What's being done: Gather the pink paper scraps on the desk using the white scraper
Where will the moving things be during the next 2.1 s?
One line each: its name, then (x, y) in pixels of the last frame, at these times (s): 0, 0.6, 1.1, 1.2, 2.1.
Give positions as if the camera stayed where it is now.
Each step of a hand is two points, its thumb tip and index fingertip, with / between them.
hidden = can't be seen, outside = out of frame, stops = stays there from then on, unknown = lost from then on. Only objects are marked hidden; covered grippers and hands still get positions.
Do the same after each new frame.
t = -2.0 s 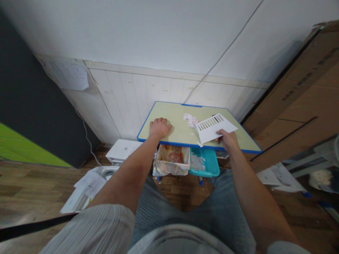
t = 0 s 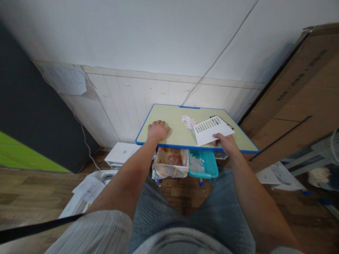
white slotted plastic scraper: (212, 131) (212, 131) (214, 130) (213, 128) (205, 118)
left hand: (168, 127)/(165, 124) (167, 127)/(165, 124) (167, 128)/(164, 124) (166, 128)/(164, 124) (168, 112)/(168, 111)
right hand: (212, 135)/(215, 133) (212, 135)/(214, 132) (213, 134)/(215, 129) (212, 133)/(215, 130) (204, 119)/(205, 123)

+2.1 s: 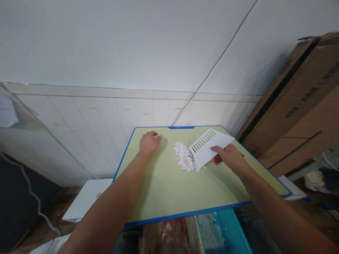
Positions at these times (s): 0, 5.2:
white slotted plastic scraper: (210, 147) (229, 155)
left hand: (157, 137)/(157, 135) (166, 142)/(165, 138)
right hand: (209, 148)/(211, 154) (221, 161)/(226, 161)

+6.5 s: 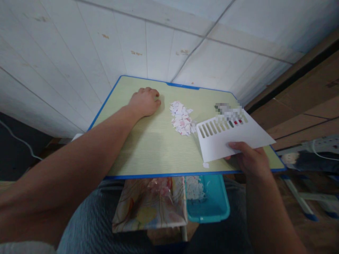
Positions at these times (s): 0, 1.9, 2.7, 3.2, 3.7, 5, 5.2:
white slotted plastic scraper: (232, 135) (234, 138) (234, 117) (239, 128) (241, 137) (240, 135) (235, 128)
right hand: (225, 143)/(230, 144) (226, 145)/(229, 150) (220, 124)/(226, 125) (228, 135)/(233, 137) (229, 144)/(237, 145) (229, 141)/(235, 144) (223, 134)/(226, 140)

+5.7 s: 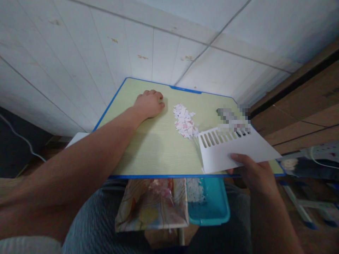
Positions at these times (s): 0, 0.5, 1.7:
white slotted plastic scraper: (236, 148) (236, 148) (236, 130)
right hand: (227, 152)/(232, 155) (226, 153)/(231, 156) (225, 134)/(228, 138)

